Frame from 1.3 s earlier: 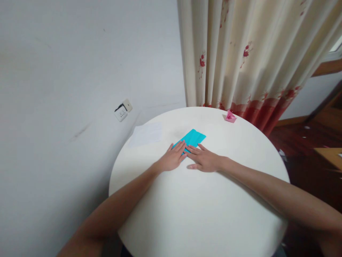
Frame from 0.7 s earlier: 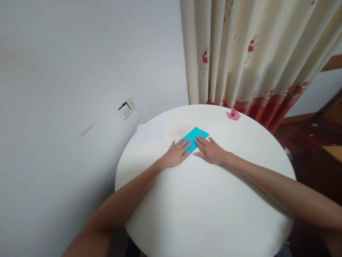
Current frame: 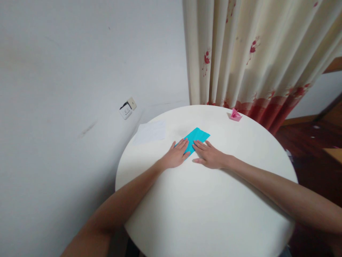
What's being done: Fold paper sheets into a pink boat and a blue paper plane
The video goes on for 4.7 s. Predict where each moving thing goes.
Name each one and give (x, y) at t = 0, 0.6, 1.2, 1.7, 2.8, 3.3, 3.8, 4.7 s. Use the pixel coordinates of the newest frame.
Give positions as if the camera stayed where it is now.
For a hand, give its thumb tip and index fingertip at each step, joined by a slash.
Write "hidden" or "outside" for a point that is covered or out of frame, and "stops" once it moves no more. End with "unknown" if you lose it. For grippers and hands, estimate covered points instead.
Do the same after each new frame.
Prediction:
left hand: (190, 153)/(190, 143) (190, 154)/(192, 144) (193, 158)/(200, 150) (194, 161)/(198, 148) (193, 160)/(197, 148) (193, 160)/(197, 150) (189, 155)/(197, 150) (193, 158)/(191, 144)
right hand: (193, 162)/(191, 145) (193, 159)/(192, 144) (199, 147)/(202, 137) (196, 157)/(194, 143) (197, 155)/(196, 141) (196, 156)/(194, 142) (198, 150)/(199, 138) (194, 156)/(193, 142)

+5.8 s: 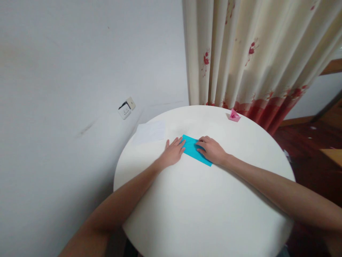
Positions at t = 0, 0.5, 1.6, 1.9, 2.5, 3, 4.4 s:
blue paper sheet: (197, 150) (196, 152) (195, 152) (195, 152) (194, 158) stops
left hand: (184, 148)/(186, 142) (190, 155)/(192, 145) (191, 155)/(190, 143) (190, 154)/(190, 143) (188, 150)/(188, 142) (194, 160)/(194, 145) (190, 153)/(190, 142)
right hand: (197, 149)/(196, 146) (193, 155)/(191, 143) (192, 156)/(191, 144) (195, 153)/(193, 144) (194, 153)/(191, 148) (195, 152)/(193, 141) (192, 157)/(189, 146)

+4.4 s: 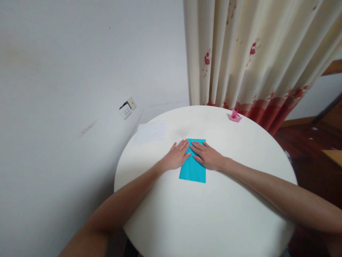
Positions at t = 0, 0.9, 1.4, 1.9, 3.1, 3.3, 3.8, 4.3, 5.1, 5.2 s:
blue paper sheet: (194, 158) (198, 154) (198, 155) (198, 155) (198, 155) (198, 155) (198, 155) (198, 156) (200, 153) (201, 153)
left hand: (191, 153)/(190, 143) (196, 165)/(199, 150) (195, 163)/(194, 146) (195, 164)/(197, 149) unknown
right hand: (193, 158)/(190, 147) (200, 147)/(200, 138) (196, 154)/(193, 143) (200, 147)/(199, 137) (198, 150)/(195, 141) (197, 151)/(194, 142) (199, 148)/(197, 140) (199, 152)/(191, 146) (197, 151)/(193, 144) (197, 150)/(193, 142)

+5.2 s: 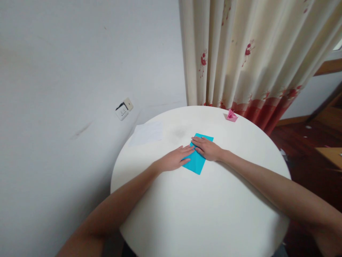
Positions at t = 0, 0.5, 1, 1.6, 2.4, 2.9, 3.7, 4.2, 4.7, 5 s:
blue paper sheet: (198, 152) (199, 152) (199, 151) (199, 151) (198, 151) (193, 148) (191, 153) (191, 154) (189, 156) (190, 157)
left hand: (191, 161)/(197, 151) (194, 167)/(201, 159) (192, 163)/(196, 149) (192, 156)/(195, 143) (187, 150)/(195, 142) (184, 145)/(186, 146) (183, 150)/(186, 143) (179, 147)/(180, 141) (184, 150)/(185, 143) (187, 150)/(190, 143)
right hand: (195, 149)/(191, 142) (199, 142)/(197, 134) (201, 140)/(201, 134) (210, 133)/(208, 130) (197, 142)/(191, 135) (191, 158)/(187, 152) (190, 151)/(188, 142) (189, 160)/(186, 148) (187, 164)/(185, 148) (189, 159)/(187, 147)

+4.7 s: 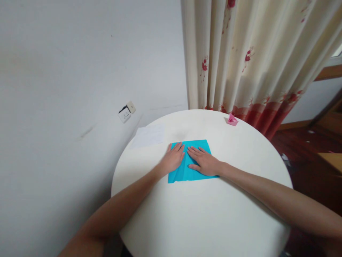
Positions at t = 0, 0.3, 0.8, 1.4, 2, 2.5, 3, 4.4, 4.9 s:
left hand: (185, 153)/(187, 147) (188, 153)/(191, 146) (187, 155)/(191, 146) (192, 158)/(192, 146) (189, 158)/(189, 150) (192, 159)/(192, 148) (193, 159)/(193, 148) (188, 156)/(188, 144) (190, 158)/(191, 147)
right hand: (188, 167)/(186, 151) (190, 163)/(188, 150) (189, 166)/(185, 156) (193, 154)/(193, 144) (191, 161)/(190, 149) (193, 156)/(191, 146) (196, 150)/(195, 143) (198, 153)/(188, 149) (196, 155)/(190, 152)

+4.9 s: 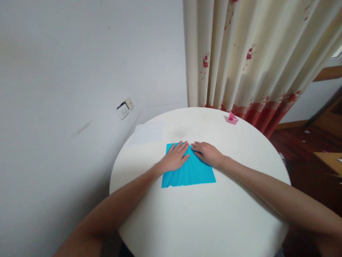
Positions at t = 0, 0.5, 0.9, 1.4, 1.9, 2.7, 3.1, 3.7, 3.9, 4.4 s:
left hand: (189, 155)/(190, 145) (188, 154)/(190, 145) (189, 156)/(190, 145) (191, 159)/(196, 151) unknown
right hand: (195, 153)/(189, 150) (194, 153)/(187, 147) (193, 156)/(189, 146) (199, 149)/(198, 141) (201, 154)/(199, 140) (195, 154)/(190, 144) (196, 154)/(190, 146) (194, 159)/(187, 155) (193, 158)/(188, 156) (191, 159)/(187, 152)

